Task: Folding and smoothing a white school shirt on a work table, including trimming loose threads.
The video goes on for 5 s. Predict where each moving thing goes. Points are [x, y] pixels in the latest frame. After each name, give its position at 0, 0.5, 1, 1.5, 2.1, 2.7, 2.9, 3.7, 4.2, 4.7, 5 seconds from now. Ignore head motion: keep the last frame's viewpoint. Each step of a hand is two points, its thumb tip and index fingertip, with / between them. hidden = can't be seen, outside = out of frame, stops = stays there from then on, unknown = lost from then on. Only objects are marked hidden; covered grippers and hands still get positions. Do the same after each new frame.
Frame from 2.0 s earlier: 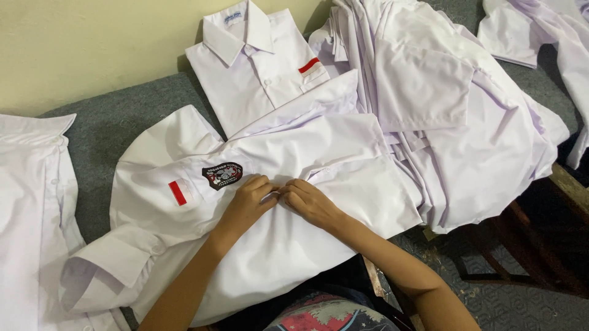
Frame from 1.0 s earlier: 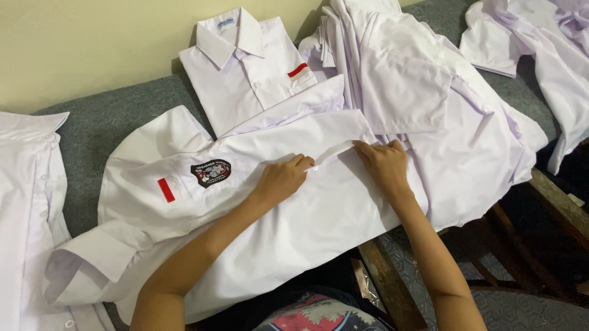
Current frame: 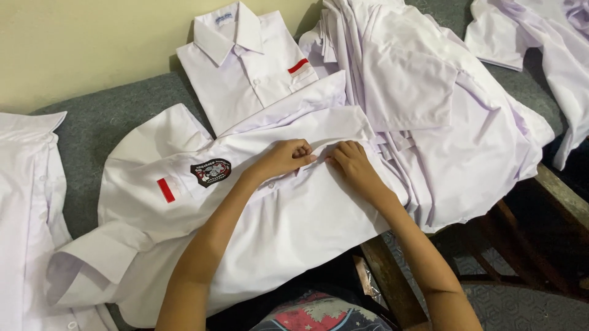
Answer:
black and pink thread snips: hidden hidden hidden hidden hidden hidden [357, 171] [360, 155] [325, 154] [321, 157] [320, 158]
left hand: [312, 163]/[309, 158] [311, 156]/[313, 158] [312, 157]/[314, 159] [311, 155]/[313, 156] [300, 146]/[304, 149] [298, 146]/[304, 148] [299, 146]/[305, 149] [298, 146]/[304, 148] [299, 145]/[303, 148] [301, 148]/[304, 149] [302, 149]/[306, 150]
right hand: [329, 162]/[331, 162] [323, 172]/[325, 165] [318, 165]/[319, 156] [324, 156]/[325, 152] [357, 177]/[368, 169] [344, 176]/[357, 160] [346, 180]/[356, 168] [354, 158]/[363, 155] [318, 160]/[325, 146] [314, 164]/[320, 154] [315, 164]/[321, 156]

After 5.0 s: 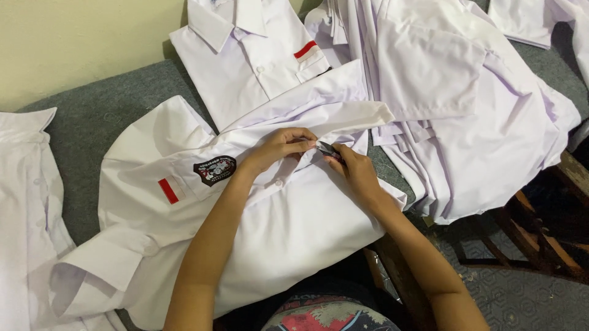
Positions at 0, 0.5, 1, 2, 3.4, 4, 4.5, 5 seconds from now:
black and pink thread snips: [331, 152] [332, 153] [337, 153] [361, 146] [395, 172] stops
left hand: [313, 145]/[317, 145] [314, 145]/[318, 145] [315, 145]/[318, 145] [315, 147]/[318, 148] [322, 152]/[321, 147] [325, 153]/[326, 150] [329, 156]/[330, 152] [327, 160]/[328, 153]
right hand: [327, 159]/[332, 149] [328, 159]/[331, 153] [332, 156]/[334, 154] [351, 147]/[348, 136] [337, 166]/[337, 161] [332, 168]/[335, 164] [330, 165]/[335, 160] [331, 161]/[333, 158]

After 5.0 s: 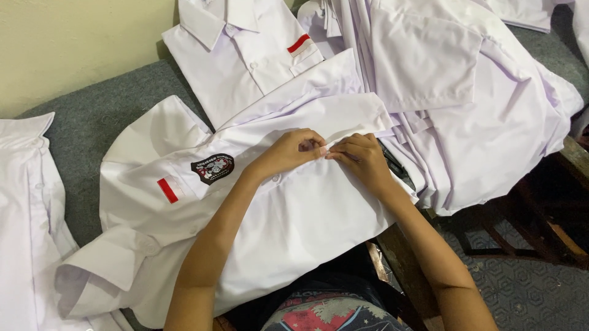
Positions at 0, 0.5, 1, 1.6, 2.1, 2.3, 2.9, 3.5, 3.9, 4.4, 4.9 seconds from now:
left hand: [324, 155]/[325, 147] [323, 157]/[325, 149] [319, 156]/[316, 156] [318, 155]/[310, 156] [320, 153]/[307, 159] [323, 156]/[309, 157] [318, 158]/[311, 160] [317, 159]/[308, 161] [316, 156]/[305, 162] stops

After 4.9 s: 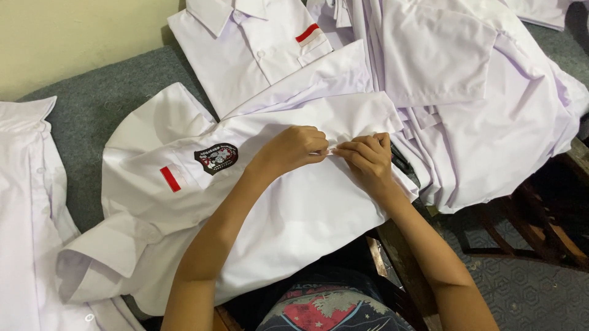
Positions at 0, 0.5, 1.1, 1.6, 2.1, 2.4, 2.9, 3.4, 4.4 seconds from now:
white school shirt with chest badge: [263, 178] [264, 178] [265, 178] [265, 179] [264, 179] [264, 179] [263, 182] [254, 190] [255, 191]
left hand: [322, 147]/[309, 156] [326, 149]/[315, 157] [328, 151]/[325, 146] [325, 151]/[319, 152] [321, 155]/[317, 151] [323, 156]/[322, 144] [328, 158]/[324, 146] [208, 235]/[190, 252] [122, 302]/[134, 307]
right hand: [339, 145]/[335, 152] [342, 145]/[337, 150] [339, 145]/[336, 146] [339, 145]/[336, 146] [334, 148]/[332, 151] [334, 148]/[331, 151] [334, 147]/[327, 149] [386, 144]/[378, 138] [419, 156]/[424, 156]

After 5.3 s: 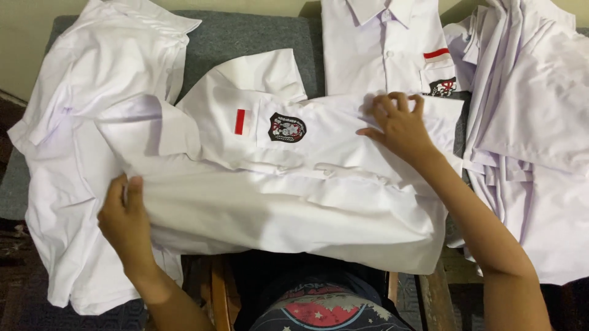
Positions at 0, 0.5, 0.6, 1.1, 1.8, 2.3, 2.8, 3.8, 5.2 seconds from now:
white school shirt with chest badge: [302, 173] [304, 169] [301, 174] [297, 206] [295, 206] [312, 204] [322, 208] [327, 189] [322, 187]
left hand: [135, 178]/[134, 179] [117, 95]/[119, 101] [127, 62]/[126, 62] [214, 116]/[198, 99] [259, 213]/[254, 215] [235, 236]/[219, 227] [215, 187]/[209, 186] [233, 66]/[213, 72] [349, 137]/[365, 115]
right hand: [359, 133]/[374, 101] [439, 153]/[450, 148] [439, 195]/[447, 202] [387, 223]/[383, 231] [351, 118]/[341, 122] [529, 107]/[508, 109] [481, 128]/[498, 114] [436, 75]/[459, 72] [416, 226]/[419, 221]

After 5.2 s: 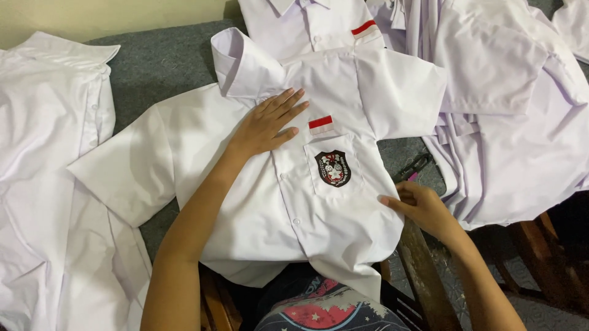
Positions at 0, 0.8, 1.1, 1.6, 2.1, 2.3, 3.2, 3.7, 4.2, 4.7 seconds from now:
left hand: [298, 130]/[308, 104] [345, 116]/[357, 90] [352, 107]/[363, 75] [348, 95]/[359, 64] [351, 94]/[357, 61] [336, 104]/[345, 74] [155, 160]/[140, 139] [216, 52]/[201, 36] [230, 43]/[224, 47] [219, 53]/[226, 50]
right hand: [381, 202]/[385, 196] [442, 95]/[430, 92] [443, 86]/[451, 66] [424, 75]/[446, 58] [378, 88]/[399, 58] [377, 84]/[397, 55] [226, 144]/[214, 124] [236, 53]/[243, 50] [282, 61]/[274, 44] [281, 47]/[276, 47]

